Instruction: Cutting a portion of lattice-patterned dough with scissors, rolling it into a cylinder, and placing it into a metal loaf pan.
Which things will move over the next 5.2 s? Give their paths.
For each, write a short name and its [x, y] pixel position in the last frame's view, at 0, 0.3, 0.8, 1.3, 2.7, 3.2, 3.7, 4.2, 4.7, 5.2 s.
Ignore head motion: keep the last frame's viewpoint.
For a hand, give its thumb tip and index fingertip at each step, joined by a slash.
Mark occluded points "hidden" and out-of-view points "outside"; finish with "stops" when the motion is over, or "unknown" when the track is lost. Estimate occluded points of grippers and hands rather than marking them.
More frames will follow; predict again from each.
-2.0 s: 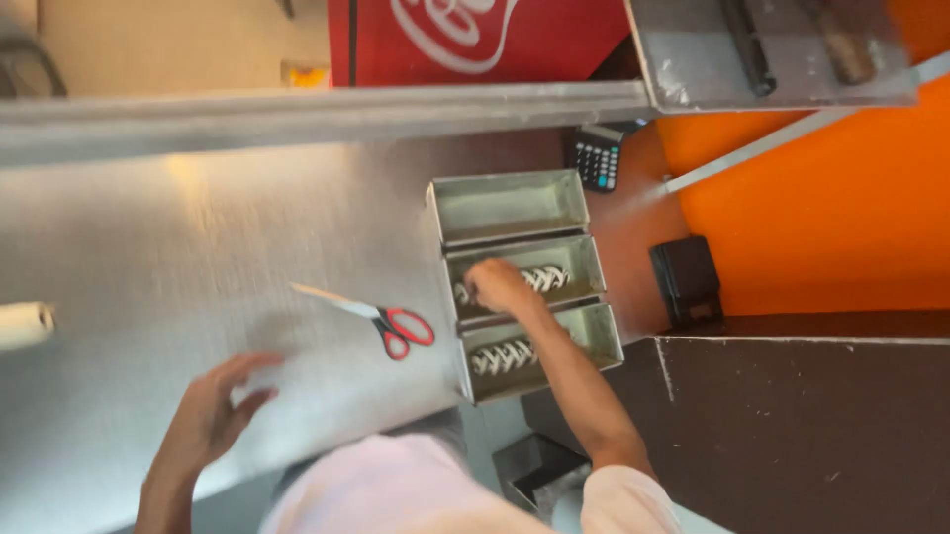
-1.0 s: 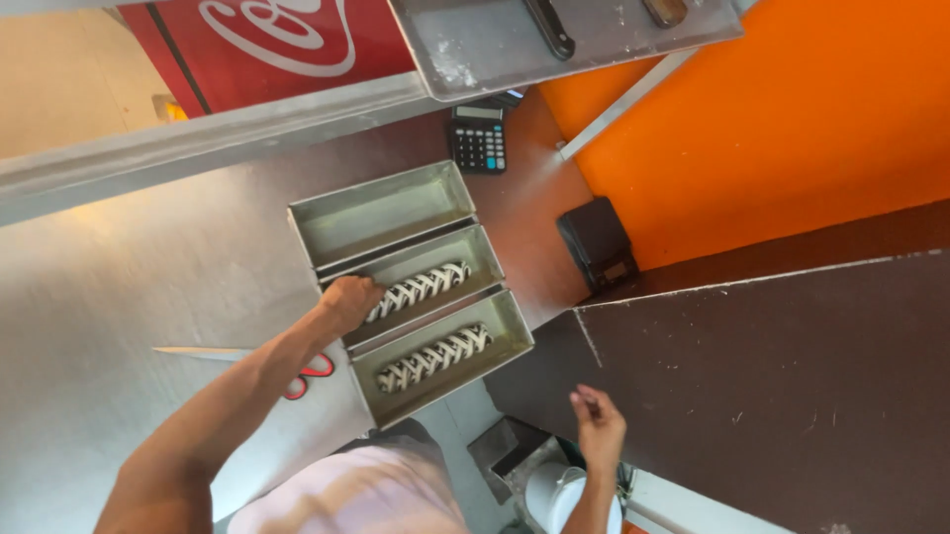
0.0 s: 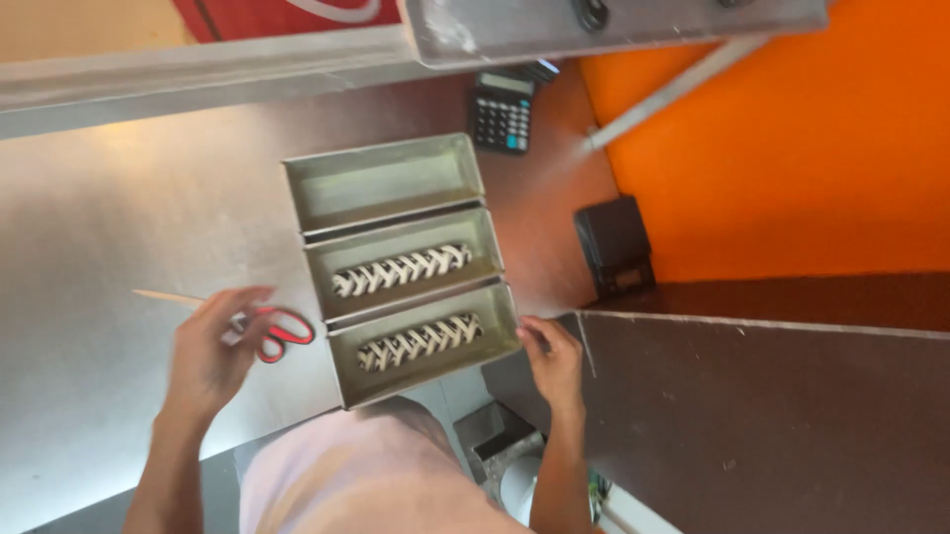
rolled dough log with dark filling: outside outside outside outside [49, 432] [13, 367] [74, 428] [58, 423] [47, 426] [30, 429]
left hand: [265, 321]/[272, 297] [97, 431]/[75, 421] outside outside [99, 475]/[61, 436] outside [28, 478]/outside [29, 469]/[2, 413] outside [33, 465]/[6, 396]
right hand: [520, 332]/[520, 323] [414, 275]/[414, 271] [329, 304]/[333, 295] [92, 501]/[112, 485] [33, 529]/[21, 469] outside [138, 435]/[107, 383] [112, 442]/[83, 391] [124, 430]/[104, 396] [68, 448]/[38, 411]

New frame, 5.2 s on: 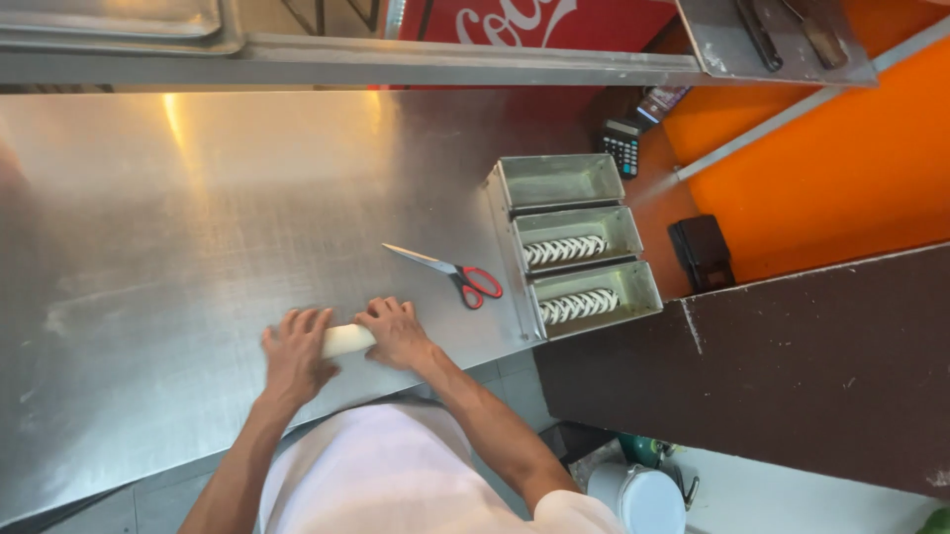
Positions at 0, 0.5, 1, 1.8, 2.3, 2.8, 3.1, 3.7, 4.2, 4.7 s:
red-handled scissors: [453, 271] [453, 271] [459, 271] [452, 282] [466, 299] [433, 345] [359, 363] [340, 348] [315, 350] [345, 341]
rolled dough log with dark filling: [343, 340] [325, 344] [352, 340] [348, 349] [344, 343] [344, 343] [341, 345] [328, 349] [316, 352] [331, 349]
left hand: [334, 372]/[329, 313] [308, 385]/[309, 330] [357, 360]/[344, 335] [413, 349]/[405, 329] [311, 407]/[231, 376] [254, 383]/[226, 361] [277, 367]/[271, 348] [271, 371]/[269, 346] [275, 358]/[267, 339] [263, 371]/[274, 362]
right hand: [371, 355]/[356, 323] [372, 360]/[350, 318] [465, 300]/[465, 290] [475, 308]/[477, 301] [472, 319]/[472, 311] [422, 394]/[442, 362] [387, 410]/[375, 361] [368, 387]/[352, 347] [342, 374]/[323, 349] [380, 379]/[359, 339]

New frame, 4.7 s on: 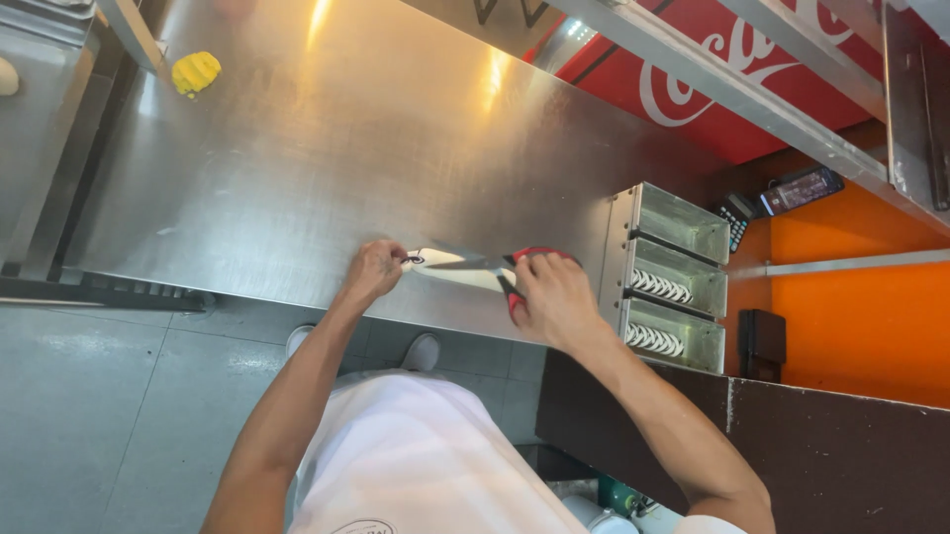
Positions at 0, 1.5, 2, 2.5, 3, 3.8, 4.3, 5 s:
red-handled scissors: [494, 264] [502, 247] [491, 271] [480, 266] [495, 255] [502, 274] [483, 264] [516, 275]
left hand: [395, 260]/[405, 257] [409, 250]/[407, 228] [405, 245]/[412, 239] [407, 272]/[415, 242] [406, 282]/[412, 241] [419, 287]/[416, 285] [426, 273]/[425, 255] [418, 261]/[426, 229]
right hand: [522, 306]/[522, 265] [533, 284]/[533, 251] [512, 311]/[513, 275] [500, 304]/[499, 269] [534, 281]/[529, 262] [521, 313]/[520, 276] [516, 290]/[503, 264] [535, 315]/[539, 277]

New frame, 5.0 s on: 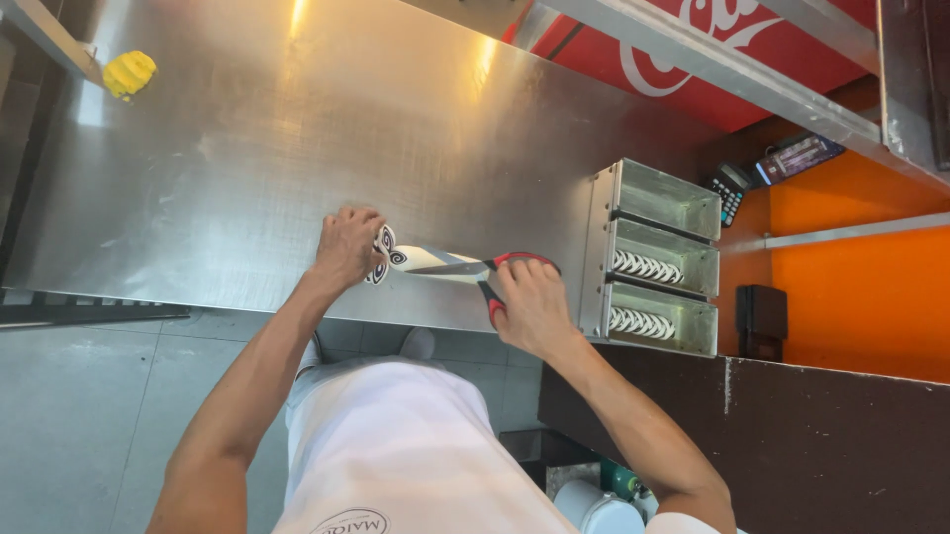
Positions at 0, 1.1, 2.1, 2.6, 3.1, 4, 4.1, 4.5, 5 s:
red-handled scissors: [477, 268] [495, 238] [462, 263] [482, 248] [482, 272] [512, 250] [508, 263] [481, 275] [468, 252]
left hand: [379, 259]/[384, 224] [380, 258]/[406, 233] [382, 291]/[382, 284] [395, 251]/[396, 226] [387, 281]/[402, 237] [394, 286]/[409, 260] [400, 292]/[405, 272] [397, 285]/[396, 280] [412, 264]/[416, 238]
right hand: [500, 310]/[501, 270] [518, 277]/[525, 248] [487, 299]/[483, 265] [518, 279]/[512, 257] [502, 313]/[503, 274] [537, 290]/[542, 256] [534, 304]/[539, 265] [504, 313]/[504, 276] [505, 271]/[495, 258]

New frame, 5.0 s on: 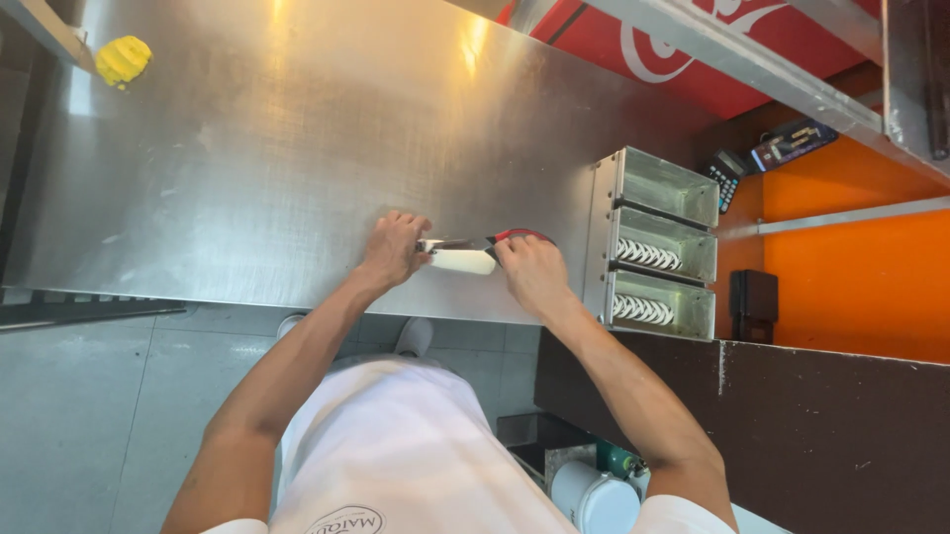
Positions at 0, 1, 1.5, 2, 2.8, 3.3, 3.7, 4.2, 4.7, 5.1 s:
red-handled scissors: [481, 245] [488, 259] [540, 242] [587, 248] [550, 267] [547, 281] [555, 273] [513, 269] [492, 256] [539, 236]
left hand: [423, 257]/[426, 231] [416, 270]/[428, 230] [423, 253]/[436, 230] [426, 265]/[434, 262] [422, 278]/[418, 282] [408, 294]/[408, 285] [426, 271]/[430, 238] [432, 294]/[445, 223] [430, 270]/[440, 228] [424, 235]/[429, 207]
right hand: [518, 263]/[508, 250] [518, 286]/[510, 260] [568, 269]/[566, 257] [601, 288]/[615, 253] [562, 309]/[578, 275] [554, 323]/[571, 292] [575, 316]/[586, 276] [536, 306]/[538, 269] [525, 281]/[516, 255] [560, 275]/[567, 247]

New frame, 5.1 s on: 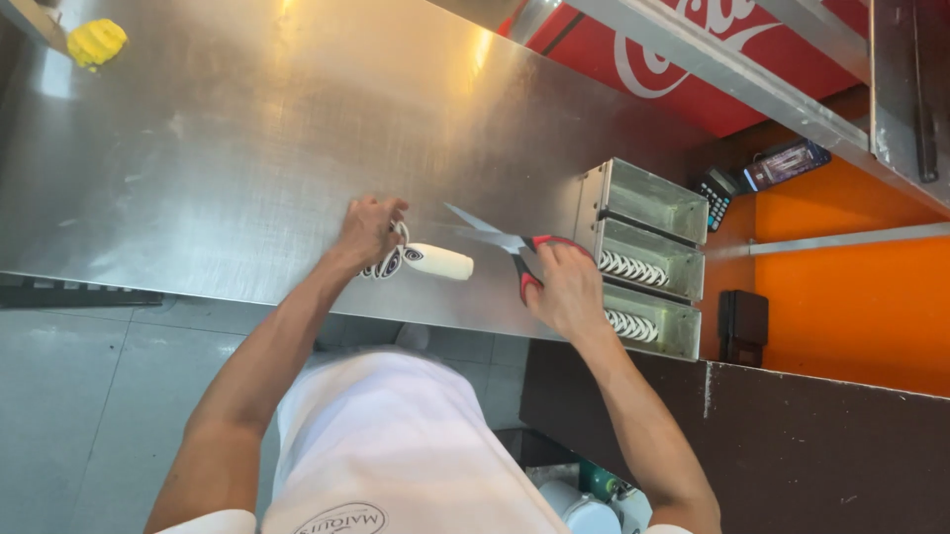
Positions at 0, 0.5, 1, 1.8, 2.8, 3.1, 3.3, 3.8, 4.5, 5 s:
red-handled scissors: [511, 242] [492, 271] [471, 255] [492, 273] [508, 276] [491, 269] [482, 262] [526, 261] [487, 269] [523, 249]
left hand: [397, 239]/[403, 209] [394, 274]/[406, 236] [401, 260]/[427, 228] [403, 276]/[400, 274] [405, 243]/[411, 232] [401, 278]/[417, 239] [413, 275]/[432, 228] [408, 271]/[425, 256] [420, 274]/[426, 253] [412, 245]/[422, 217]
right hand: [532, 283]/[540, 254] [516, 310]/[518, 272] [505, 281]/[497, 259] [518, 312]/[520, 276] [531, 316]/[536, 278] [516, 308]/[519, 272] [514, 291]/[506, 261] [545, 303]/[557, 270] [514, 307]/[514, 274] [544, 286]/[552, 259]

